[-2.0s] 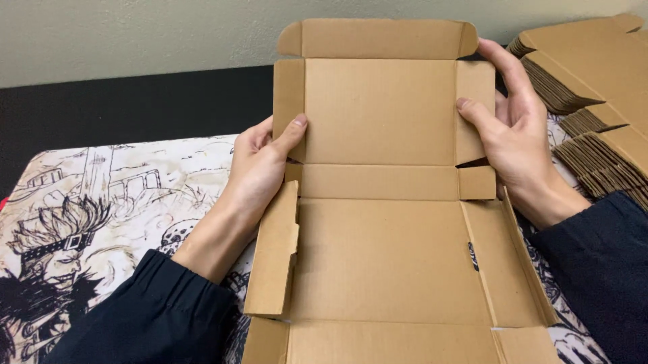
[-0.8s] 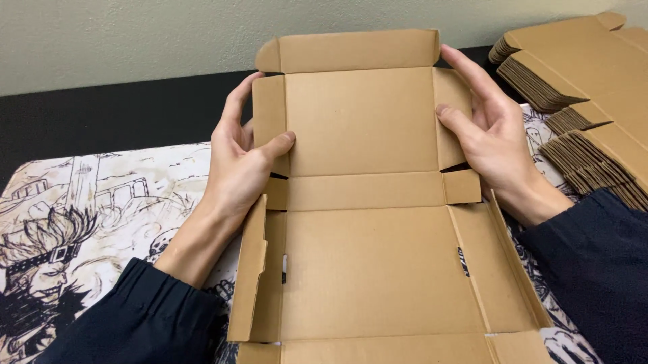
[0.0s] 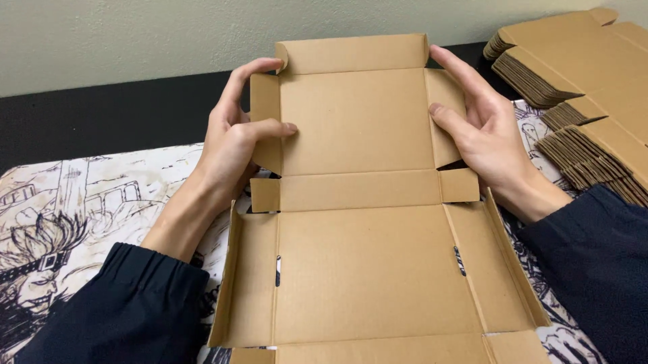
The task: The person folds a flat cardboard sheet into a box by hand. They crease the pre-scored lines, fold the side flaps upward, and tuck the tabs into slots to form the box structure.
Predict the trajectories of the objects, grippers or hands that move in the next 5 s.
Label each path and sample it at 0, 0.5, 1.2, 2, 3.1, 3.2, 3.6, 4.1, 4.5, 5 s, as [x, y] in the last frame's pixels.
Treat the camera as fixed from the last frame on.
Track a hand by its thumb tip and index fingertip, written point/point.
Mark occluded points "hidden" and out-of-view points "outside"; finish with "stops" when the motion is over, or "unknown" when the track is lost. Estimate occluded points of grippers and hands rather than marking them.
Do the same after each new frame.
brown cardboard box: [360, 202] [359, 203] [359, 204] [360, 203] [361, 204] [362, 205] [362, 205] [361, 205] [362, 206] [358, 181]
left hand: [291, 132]/[280, 66] [294, 126]/[280, 68] [293, 123]/[279, 69] [294, 123]/[276, 67] [296, 123]/[279, 69] [297, 122]/[279, 68] [297, 122]/[278, 76] [296, 123]/[273, 54] [296, 124]/[276, 68] [279, 118]/[248, 73]
right hand: [434, 106]/[433, 49] [432, 107]/[432, 50] [431, 108]/[431, 51] [432, 109]/[432, 51] [433, 109]/[443, 51] [433, 111]/[439, 52] [433, 113]/[442, 51] [433, 116]/[445, 56] [432, 116]/[444, 57] [438, 121]/[417, 84]

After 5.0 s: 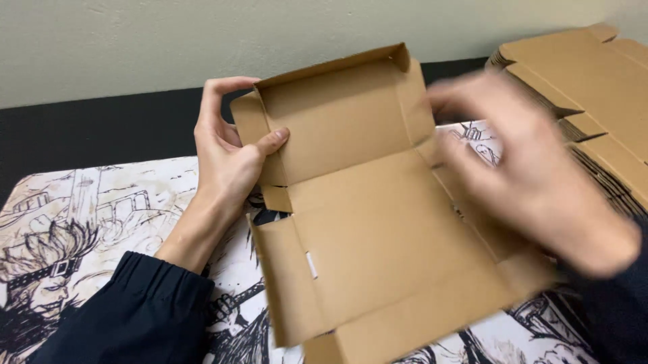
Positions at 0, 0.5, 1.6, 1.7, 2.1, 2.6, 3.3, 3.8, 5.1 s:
brown cardboard box: [362, 192] [387, 174] [376, 166] [377, 166] [374, 167] [373, 128] [385, 118] [390, 125] [324, 99]
left hand: [287, 130]/[258, 87] [307, 172]/[334, 152] [323, 158]/[322, 147] [331, 168]/[329, 155] [327, 160]/[327, 153] [283, 96]/[251, 108] [351, 183]/[324, 120] [359, 200]/[340, 141] [347, 167]/[336, 149]
right hand: [441, 136]/[421, 101] [385, 202]/[379, 169] [386, 199]/[378, 169] [387, 199]/[378, 171] [386, 199]/[378, 171] [406, 174]/[406, 131] [445, 146]/[431, 116] [436, 154]/[436, 129] [431, 165]/[442, 87]

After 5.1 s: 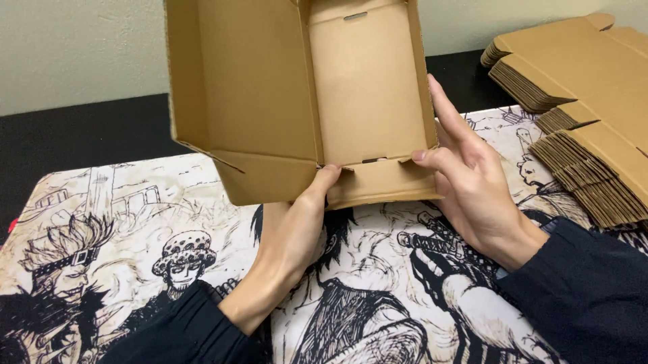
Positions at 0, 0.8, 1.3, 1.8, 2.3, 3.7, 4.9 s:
brown cardboard box: [312, 96] [303, 84] [346, 92] [329, 94] [299, 95] [315, 84] [309, 75]
left hand: [334, 160]/[327, 144] [291, 141]/[326, 150] [341, 157]/[349, 155] [354, 165]/[374, 188] [333, 170]/[343, 198] [341, 154]/[335, 167] [307, 119]/[316, 132]
right hand: [417, 156]/[426, 81] [390, 170]/[433, 82] [406, 172]/[418, 141] [372, 191]/[402, 142] [349, 216]/[361, 150] [370, 190]/[369, 176] [370, 205]/[364, 161]

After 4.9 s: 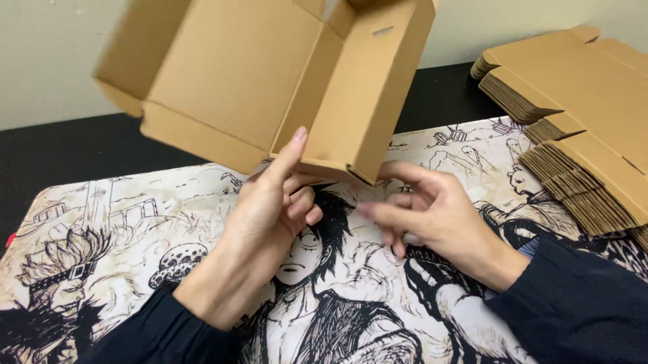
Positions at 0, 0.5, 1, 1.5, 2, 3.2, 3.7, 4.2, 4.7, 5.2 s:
brown cardboard box: [309, 91] [386, 109] [400, 127] [368, 159] [405, 108] [392, 116] [389, 122] [400, 107] [405, 107] [402, 112]
left hand: [308, 133]/[316, 145] [306, 165]/[309, 171] [295, 159]/[288, 172] [281, 146]/[278, 164] [261, 134]/[301, 141] outside outside [392, 230]/[397, 212] [331, 174]/[342, 169] [338, 178]/[363, 185]
right hand: [369, 215]/[362, 172] [424, 149]/[404, 175] [451, 127]/[427, 136] [441, 133]/[393, 144] [481, 121]/[432, 126] [436, 138]/[427, 136] [432, 142]/[410, 135] [441, 138]/[425, 129] [429, 150]/[426, 141] [448, 129]/[433, 145]

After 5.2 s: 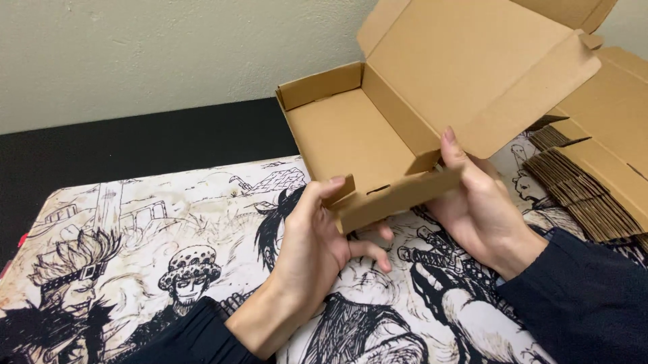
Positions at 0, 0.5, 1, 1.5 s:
brown cardboard box: [405, 116] [386, 107] [434, 90] [460, 117]
left hand: [342, 180]/[366, 187] [366, 202]/[384, 199] [422, 236]/[412, 208] [420, 252]/[400, 257]
right hand: [450, 133]/[436, 148] [421, 166]/[394, 146] [401, 182]/[408, 168] [407, 197]/[417, 179]

